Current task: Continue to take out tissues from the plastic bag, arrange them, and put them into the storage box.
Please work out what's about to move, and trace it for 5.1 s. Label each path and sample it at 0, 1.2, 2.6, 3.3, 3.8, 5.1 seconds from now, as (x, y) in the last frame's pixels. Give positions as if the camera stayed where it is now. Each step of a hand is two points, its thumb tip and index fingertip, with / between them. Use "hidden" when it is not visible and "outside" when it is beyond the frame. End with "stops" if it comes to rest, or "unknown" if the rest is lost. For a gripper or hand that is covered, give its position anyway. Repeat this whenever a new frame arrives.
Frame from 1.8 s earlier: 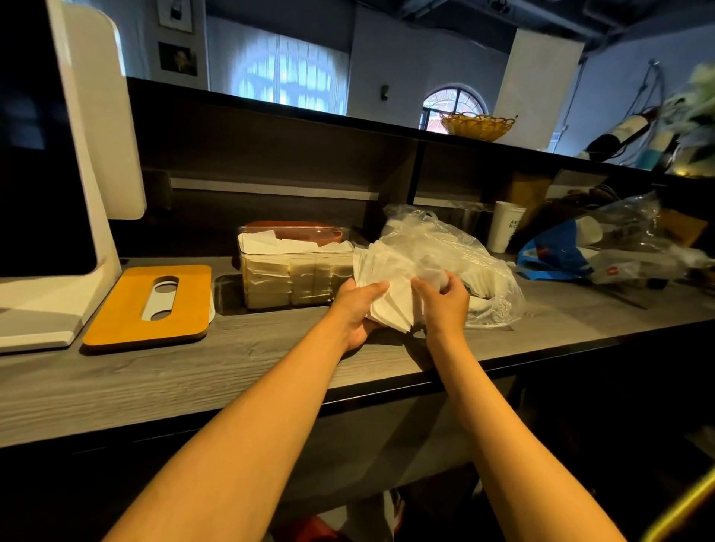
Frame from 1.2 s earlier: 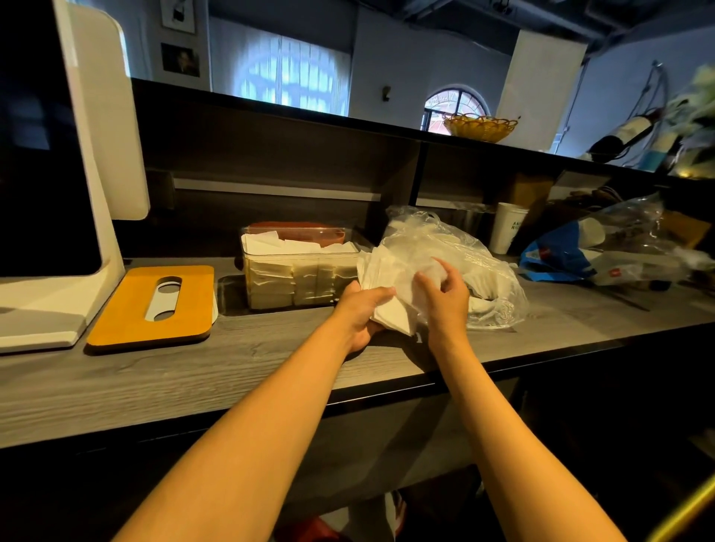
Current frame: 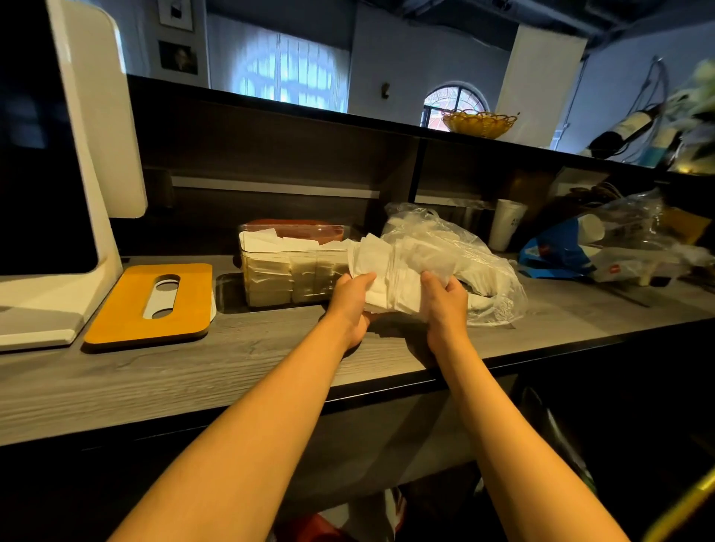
stack of white tissues: (391, 276) (398, 290) (319, 303) (314, 312) (313, 319) (327, 326)
left hand: (374, 275)/(373, 267) (414, 274)/(404, 270) (308, 300)/(287, 274) (280, 277)/(289, 291) (282, 281)/(289, 288) (329, 305)/(324, 293)
right hand: (422, 274)/(419, 273) (414, 269)/(407, 274) (329, 308)/(331, 280) (335, 275)/(330, 290) (327, 281)/(320, 287) (361, 272)/(344, 296)

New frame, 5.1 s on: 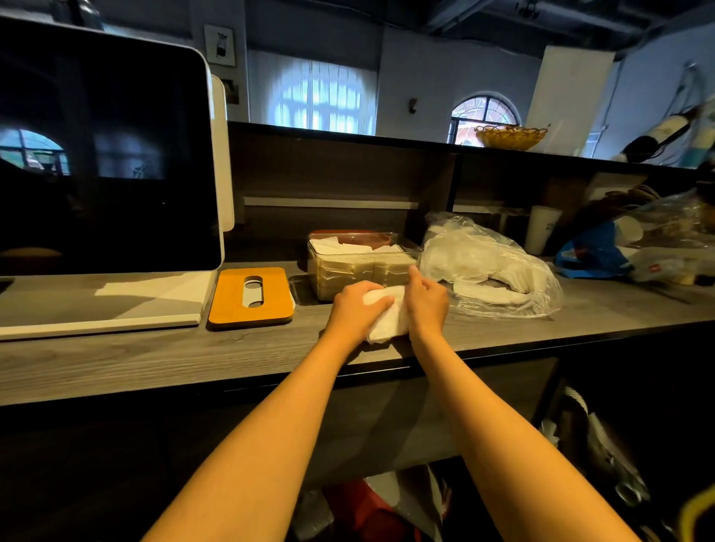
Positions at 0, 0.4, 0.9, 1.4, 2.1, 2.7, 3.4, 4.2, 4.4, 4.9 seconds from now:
stack of white tissues: (387, 313) (380, 293) (350, 288) (369, 285) (377, 299) (373, 304) (370, 313) (399, 227) (394, 234) (394, 245)
left hand: (389, 295)/(383, 286) (373, 286)/(369, 283) (340, 270)/(340, 279) (349, 279)/(336, 271) (347, 273)/(350, 274) (350, 273)/(354, 278) (345, 271)/(353, 296) (394, 225)/(389, 229) (395, 235)/(382, 239) (369, 206)/(364, 223)
right hand: (414, 268)/(400, 288) (390, 278)/(389, 272) (366, 267)/(355, 276) (382, 282)/(389, 269) (394, 273)/(390, 279) (383, 276)/(373, 284) (387, 266)/(373, 272) (404, 211)/(405, 208) (396, 221)/(398, 220) (389, 201)/(387, 208)

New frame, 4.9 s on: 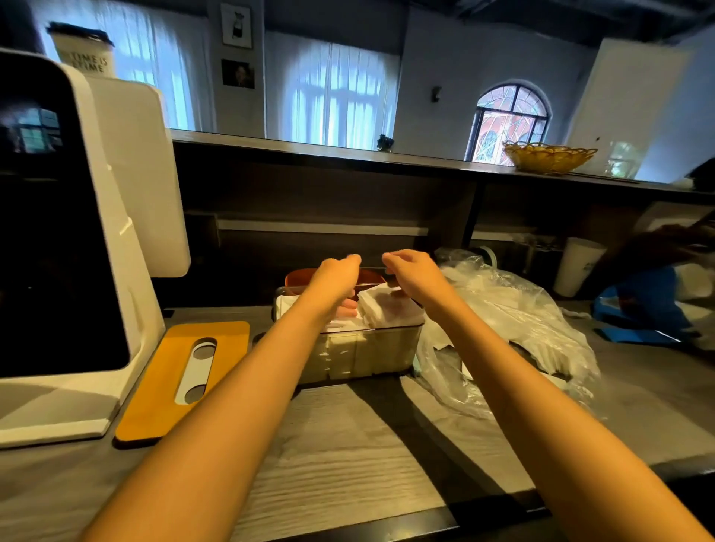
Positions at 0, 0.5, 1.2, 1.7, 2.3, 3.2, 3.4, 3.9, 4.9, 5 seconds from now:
stack of white tissues: (509, 390) (509, 390) (509, 390) (495, 358) (485, 357) (502, 373) (520, 370) (457, 350) (484, 372) (486, 372)
left hand: (356, 259)/(351, 276) (361, 244)/(370, 263) (485, 339)/(500, 351) (486, 323)/(491, 332) (479, 344)/(480, 341) (491, 352)/(485, 340) (501, 350)/(507, 349) (457, 339)/(459, 338) (489, 366)/(476, 346) (490, 366)/(477, 350)
right hand: (384, 253)/(381, 258) (396, 247)/(386, 264) (502, 365)/(508, 353) (503, 364)/(500, 348) (530, 348)/(517, 351) (505, 365)/(504, 355) (529, 355)/(524, 342) (499, 374)/(499, 369) (507, 369)/(503, 365) (513, 365)/(508, 360)

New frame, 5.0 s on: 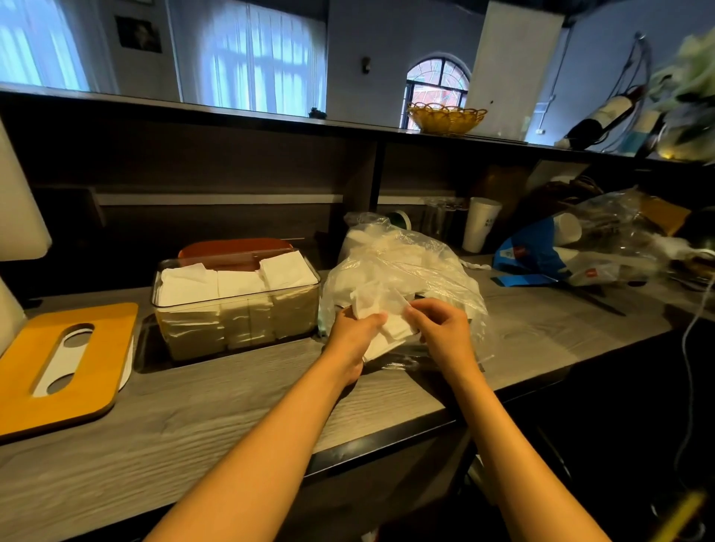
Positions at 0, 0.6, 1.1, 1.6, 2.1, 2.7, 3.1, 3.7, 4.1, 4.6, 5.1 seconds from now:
stack of white tissues: (382, 321) (393, 336) (387, 315) (386, 207) (382, 255) (370, 204) (364, 237) (362, 202) (361, 194) (356, 203) (371, 220)
clear plastic bag of tissues: (407, 288) (407, 288) (407, 288) (407, 288) (404, 298) (416, 274) (403, 312) (405, 274) (398, 271) (398, 281) (401, 299)
left hand: (387, 316)/(377, 303) (377, 296)/(404, 307) (385, 301)/(403, 295) (386, 191)/(398, 200) (373, 242)/(373, 251) (356, 192)/(371, 195) (354, 219)/(360, 227) (350, 195)/(361, 197) (350, 178)/(360, 188) (347, 188)/(362, 193) (362, 204)/(376, 216)
right hand: (406, 311)/(401, 307) (411, 306)/(399, 302) (445, 295)/(435, 290) (467, 238)/(464, 240) (447, 264)/(455, 280) (477, 215)/(468, 219) (455, 249)/(459, 261) (477, 212)/(460, 222) (462, 217)/(454, 225) (464, 216)/(455, 229) (453, 219)/(430, 234)

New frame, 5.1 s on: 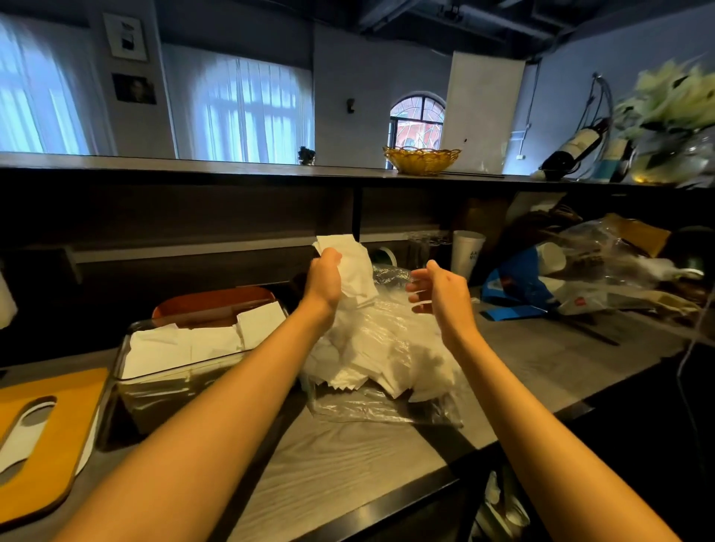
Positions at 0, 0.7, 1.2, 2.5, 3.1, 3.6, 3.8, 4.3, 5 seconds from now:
stack of white tissues: (349, 267) (377, 333) (368, 333) (334, 375) (337, 369) (349, 366) (353, 366) (349, 367) (351, 378)
clear plastic bag of tissues: (384, 348) (398, 333) (397, 332) (387, 335) stops
left hand: (337, 253)/(353, 263) (370, 319)/(389, 324) (363, 314)/(381, 320) (328, 352)/(352, 357) (311, 333)/(347, 338) (348, 347)/(343, 342) (341, 345)/(325, 335) (343, 350)/(338, 347) (325, 340)/(353, 344)
right hand: (431, 263)/(409, 278) (456, 297)/(431, 324) (436, 339)/(440, 365) (371, 364)/(394, 365) (369, 325)/(362, 322) (373, 336)/(364, 337) (392, 332)/(373, 332) (370, 358)/(362, 343) (362, 359)/(357, 352)

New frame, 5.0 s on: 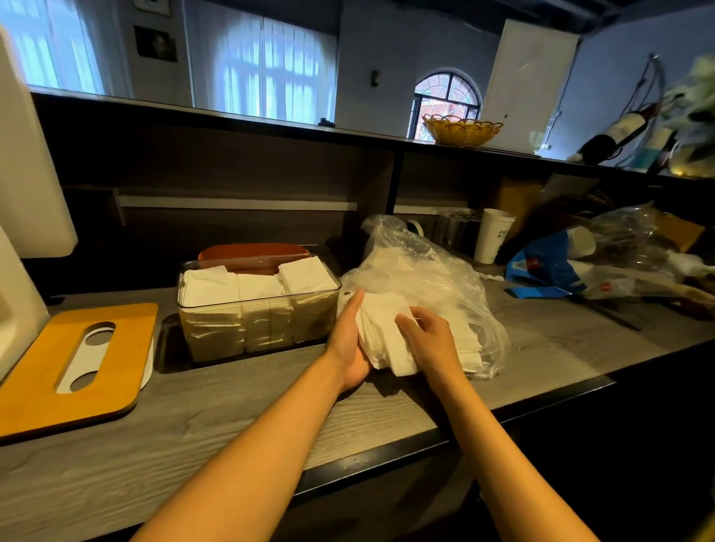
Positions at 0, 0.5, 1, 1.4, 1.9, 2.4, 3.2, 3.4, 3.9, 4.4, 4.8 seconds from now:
left hand: (365, 294)/(390, 301) (369, 301)/(384, 302) (385, 313)/(390, 310) (365, 297)/(394, 306) (373, 297)/(405, 310) (360, 290)/(396, 303) (369, 299)/(382, 299) (386, 306)/(398, 310) (370, 299)/(388, 302) (387, 314)/(394, 312) (376, 305)/(393, 310)
right hand: (398, 315)/(393, 309) (424, 305)/(421, 296) (399, 314)/(395, 305) (381, 326)/(381, 309) (392, 319)/(393, 292) (394, 317)/(395, 310) (431, 304)/(428, 299) (408, 311)/(404, 307) (435, 299)/(426, 296) (416, 305)/(413, 300) (423, 300)/(414, 299)

